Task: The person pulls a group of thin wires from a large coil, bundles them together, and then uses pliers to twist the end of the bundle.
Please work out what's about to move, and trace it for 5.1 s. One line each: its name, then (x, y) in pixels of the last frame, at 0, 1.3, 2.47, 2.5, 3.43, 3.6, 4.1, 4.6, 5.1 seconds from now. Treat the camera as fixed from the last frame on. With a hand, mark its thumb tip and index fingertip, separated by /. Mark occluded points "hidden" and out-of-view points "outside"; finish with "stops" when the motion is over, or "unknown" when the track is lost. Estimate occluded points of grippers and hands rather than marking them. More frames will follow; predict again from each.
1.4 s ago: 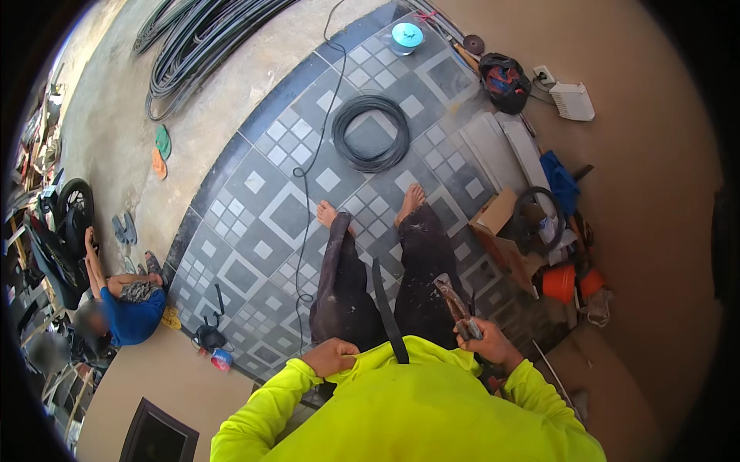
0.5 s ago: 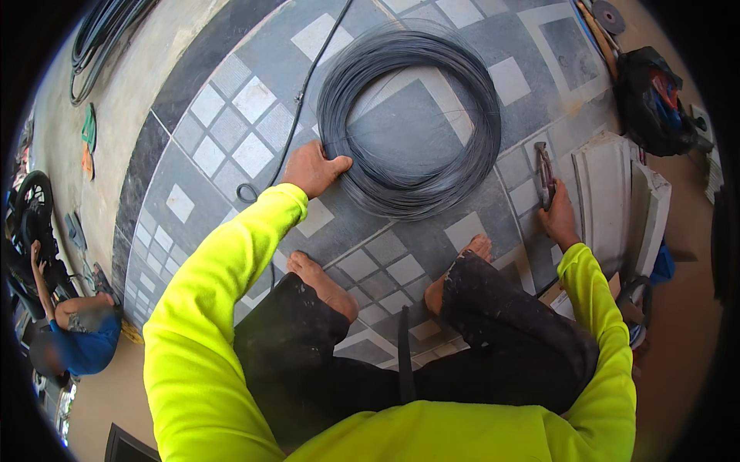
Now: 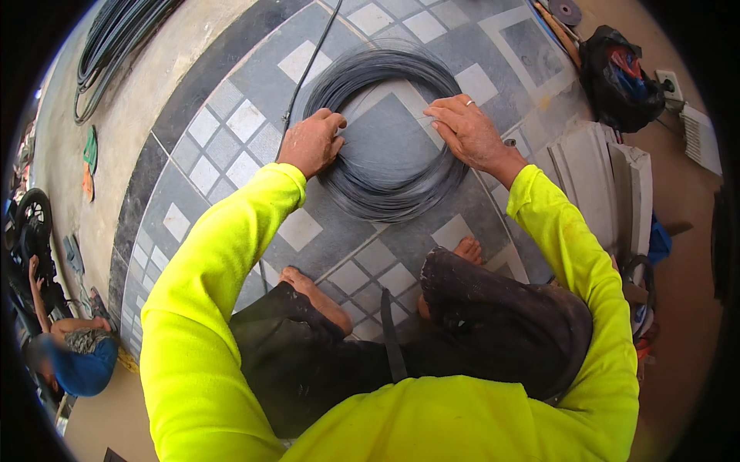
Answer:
left hand: (341, 135)/(338, 125) (336, 138)/(347, 132) (347, 135)/(344, 133) (347, 134)/(345, 132) (330, 136)/(338, 129) (327, 139)/(337, 130) (337, 140)/(343, 127) (329, 136)/(339, 123) (325, 129)/(334, 123)
right hand: (437, 124)/(432, 110) (375, 129)/(369, 122) (370, 131)/(372, 116) (369, 131)/(369, 113) (347, 117)/(358, 116) (347, 142)/(360, 139) (366, 128)/(365, 115) (351, 135)/(359, 128) (369, 145)/(378, 130)

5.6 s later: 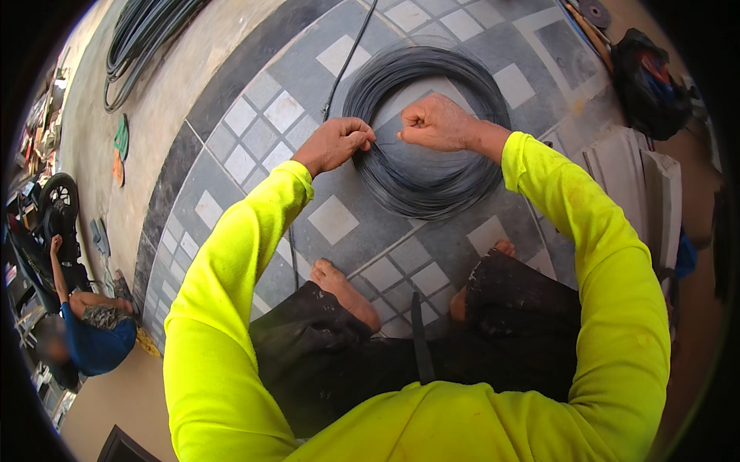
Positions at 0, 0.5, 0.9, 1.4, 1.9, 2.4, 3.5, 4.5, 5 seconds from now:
large coil of thin gray wire: (425, 132) (425, 132) (425, 132) (425, 132) (420, 130) (414, 134) (397, 120) (418, 138) (421, 145)
left hand: (366, 137)/(370, 140) (386, 133)/(374, 136) (318, 43)/(327, 57) (248, 104)/(257, 88) (506, 174)/(473, 133) (504, 167)/(483, 143) (480, 161)/(459, 120) (505, 182)/(474, 137) (485, 185)/(465, 156)
right hand: (404, 131)/(425, 127) (478, 105)/(507, 109) (520, 110)/(505, 91) (505, 117)/(500, 112) (502, 119)/(492, 113) (503, 121)/(490, 107) (512, 80)/(511, 80) (654, 101)/(655, 107) unknown

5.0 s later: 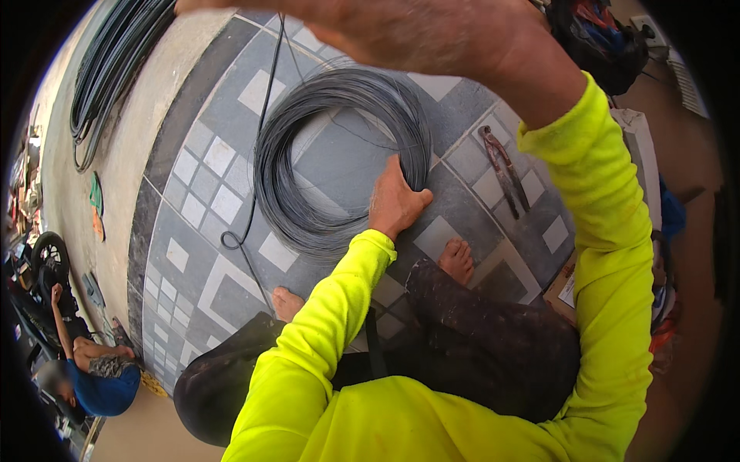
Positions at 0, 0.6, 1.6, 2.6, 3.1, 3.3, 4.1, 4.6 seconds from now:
left hand: (407, 189)/(382, 165) (414, 186)/(385, 154) (416, 185)/(391, 161) (423, 181)/(391, 154) (424, 179)/(391, 154) (420, 180)/(385, 153) (404, 185)/(376, 155) (402, 180)/(378, 151)

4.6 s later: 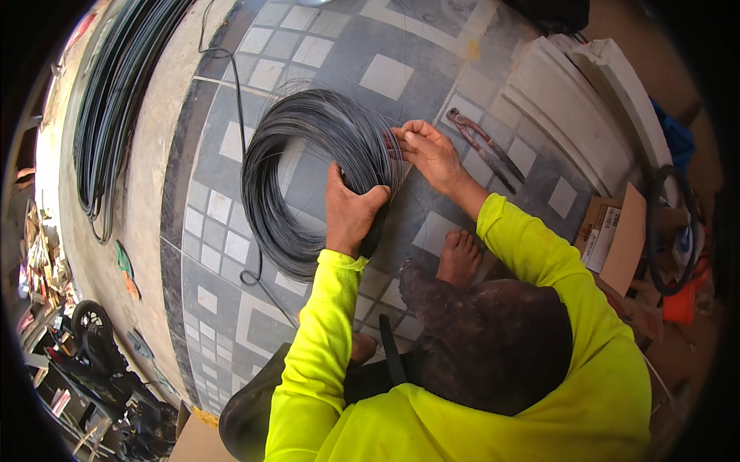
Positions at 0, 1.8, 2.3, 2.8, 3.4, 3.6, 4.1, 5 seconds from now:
left hand: (383, 187)/(358, 163) (405, 176)/(367, 155) (406, 177)/(362, 157) (412, 168)/(368, 152) (291, 167)/(280, 163) (265, 219)/(245, 229) (282, 220)/(261, 222) (309, 167)/(256, 130)

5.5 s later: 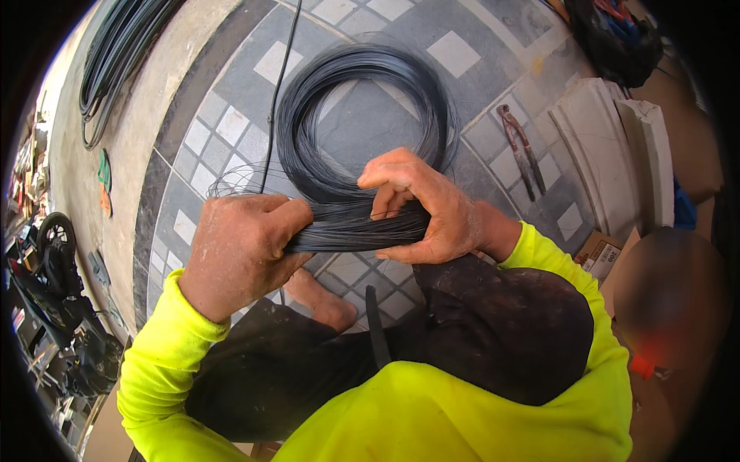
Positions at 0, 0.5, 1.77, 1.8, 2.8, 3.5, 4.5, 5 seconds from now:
smaller bundle of thin wire loops: (330, 225) (304, 312) (248, 330) (240, 331) (251, 350) (256, 380) (260, 342) (256, 345)
left hand: (302, 249)/(293, 227) (265, 386)/(259, 365) (221, 366)/(176, 370) (211, 366)/(166, 372) (236, 403)/(178, 401) (261, 432)/(199, 437) (249, 384)/(227, 385) (235, 370)/(214, 380)
right hand: (383, 252)/(362, 202) (425, 159)/(414, 148) (385, 211)/(362, 177) (383, 215)/(365, 184) (434, 89)/(440, 81) (415, 94)/(407, 80) (371, 284)/(317, 205) (325, 194)/(306, 143)

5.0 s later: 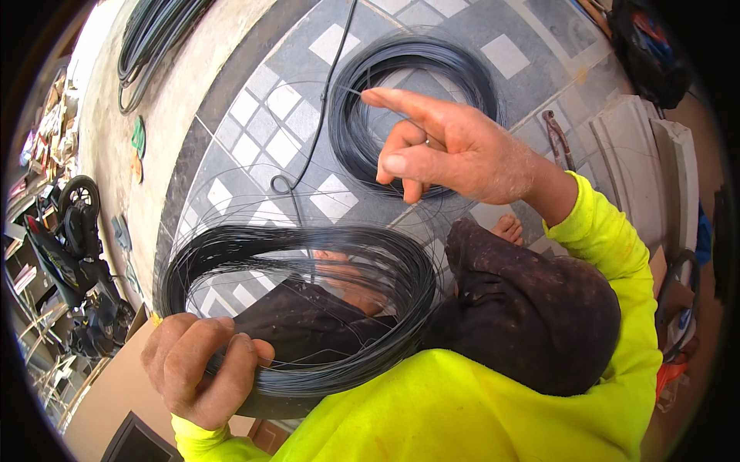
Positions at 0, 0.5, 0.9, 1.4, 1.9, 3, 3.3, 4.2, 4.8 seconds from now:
rusty metal pliers: (560, 142) (560, 142) (558, 146) (557, 147) (556, 148) (578, 179) (571, 175) (403, 105) (401, 106)
smaller bundle of thin wire loops: (298, 310) (285, 293) (265, 359) (153, 309) (149, 235) (168, 193) (169, 188) (182, 213) (188, 210)
left hand: (268, 337)/(246, 342) (255, 333)/(219, 332) (154, 410)/(136, 402) (70, 365)/(57, 366) (59, 302)/(49, 301) (81, 233)/(73, 239) (84, 232)/(76, 236) (105, 229)/(92, 247) (113, 221)/(99, 244)
right hand: (397, 160)/(372, 114) (346, 376)/(351, 330) (433, 76)/(430, 44) (530, 91)/(524, 82) (567, 184)/(580, 168) (564, 196)/(564, 174) (553, 216)/(559, 196) (458, 133)/(403, 106) (431, 139)/(417, 112)

